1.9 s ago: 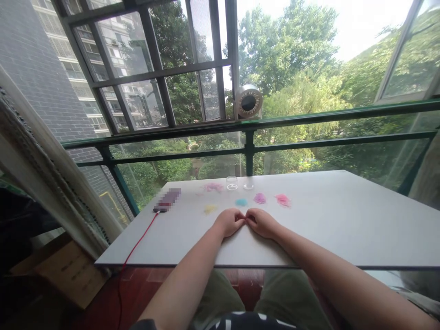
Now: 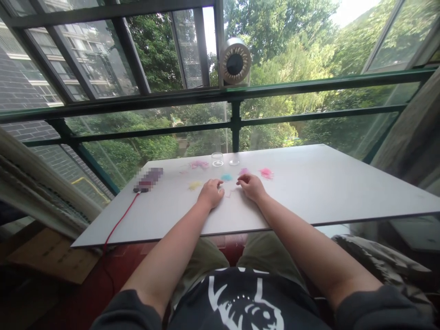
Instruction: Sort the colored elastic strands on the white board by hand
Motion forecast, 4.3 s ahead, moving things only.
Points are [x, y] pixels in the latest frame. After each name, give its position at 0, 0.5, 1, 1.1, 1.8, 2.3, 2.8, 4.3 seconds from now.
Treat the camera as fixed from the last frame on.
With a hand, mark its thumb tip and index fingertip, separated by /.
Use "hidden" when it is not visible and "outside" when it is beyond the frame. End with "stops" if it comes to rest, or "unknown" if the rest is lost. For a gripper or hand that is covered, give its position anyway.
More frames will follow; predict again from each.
left hand: [222, 190]/[223, 184] [227, 182]/[229, 181] [226, 180]/[226, 180] [226, 180]/[227, 179] [228, 186]/[229, 186] [224, 185]/[228, 184] [226, 192]/[233, 190] [229, 190]/[229, 192]
right hand: [240, 182]/[238, 181] [238, 182]/[236, 183] [237, 185]/[235, 186] [236, 187]/[234, 188] [238, 186]/[234, 187] [239, 189]/[235, 189] [239, 190]/[235, 190] [237, 187]/[233, 187]

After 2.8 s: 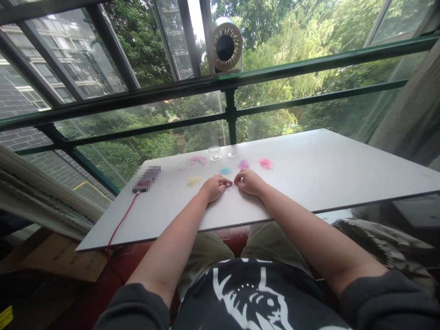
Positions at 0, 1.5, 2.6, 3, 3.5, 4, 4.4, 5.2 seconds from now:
red-pink elastic band: hidden hidden hidden hidden hidden [232, 183] [237, 179] [273, 166]
right hand: [238, 183]/[234, 183] [236, 180]/[232, 181] [234, 183]/[232, 184] [235, 182]/[232, 182] [234, 184]/[231, 185] [234, 182]/[233, 183] [239, 179]/[238, 180] [275, 166]/[273, 167]

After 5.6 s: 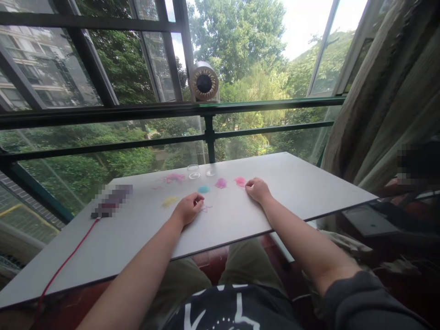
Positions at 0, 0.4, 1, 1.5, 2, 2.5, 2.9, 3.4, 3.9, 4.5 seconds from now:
right hand: [248, 187]/[246, 188] [250, 184]/[246, 182] [252, 184]/[248, 182] [255, 182]/[251, 181] [218, 208]/[215, 206] [211, 202]/[210, 203] [210, 202]/[209, 201] [209, 202]/[209, 203] stops

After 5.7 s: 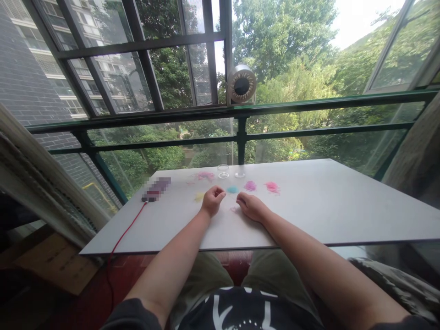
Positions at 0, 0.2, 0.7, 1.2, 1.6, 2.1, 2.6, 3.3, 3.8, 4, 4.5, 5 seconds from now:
purple elastic band: hidden hidden hidden hidden [237, 201] [240, 199] [247, 192] [248, 190] [256, 189] hidden hidden hidden
left hand: [224, 193]/[223, 195] [218, 190]/[218, 191] [233, 203]/[233, 204] [232, 201]/[232, 201] [233, 202]/[232, 202] [232, 205]/[232, 206] [231, 204]/[231, 206] [231, 203]/[230, 205] [228, 202]/[228, 204] [230, 202]/[230, 204] [234, 203]/[235, 203] [234, 202]/[234, 203]
right hand: [238, 202]/[238, 203] [239, 203]/[238, 204] [239, 204]/[237, 206] [239, 204]/[239, 201] [239, 205]/[238, 203] [242, 202]/[241, 203] [248, 193]/[249, 194] [249, 193]/[251, 194] [256, 188]/[257, 190] [254, 190]/[255, 191] [240, 202]/[240, 203] [251, 193]/[253, 194]

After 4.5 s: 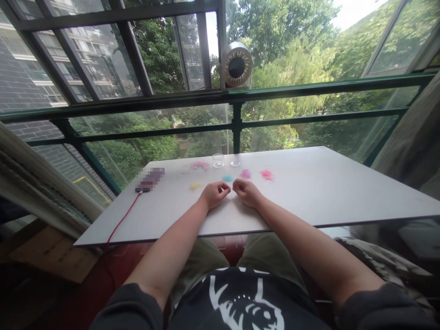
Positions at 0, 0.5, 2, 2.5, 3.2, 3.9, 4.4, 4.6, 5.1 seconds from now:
left hand: [230, 191]/[230, 191] [229, 190]/[229, 191] [227, 189]/[226, 190] [227, 189]/[226, 190] [225, 187]/[225, 188] [221, 195]/[224, 195] [223, 194]/[223, 195] [223, 194]/[223, 195] [227, 192]/[226, 193]
right hand: [235, 190]/[235, 191] [246, 181]/[247, 182] [277, 177]/[270, 176] [270, 179]/[269, 181] [256, 177]/[255, 178] [252, 181]/[246, 181] [236, 197]/[232, 198] [236, 195]/[234, 197] [227, 188]/[226, 190]

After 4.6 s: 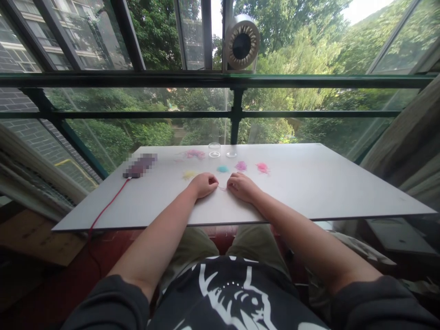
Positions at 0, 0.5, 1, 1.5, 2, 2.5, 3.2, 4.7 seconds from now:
right hand: [230, 186]/[228, 188] [222, 179]/[220, 180] [225, 178]/[223, 180] [225, 182]/[223, 183] [231, 176]/[230, 177] [226, 183]/[224, 184] stops

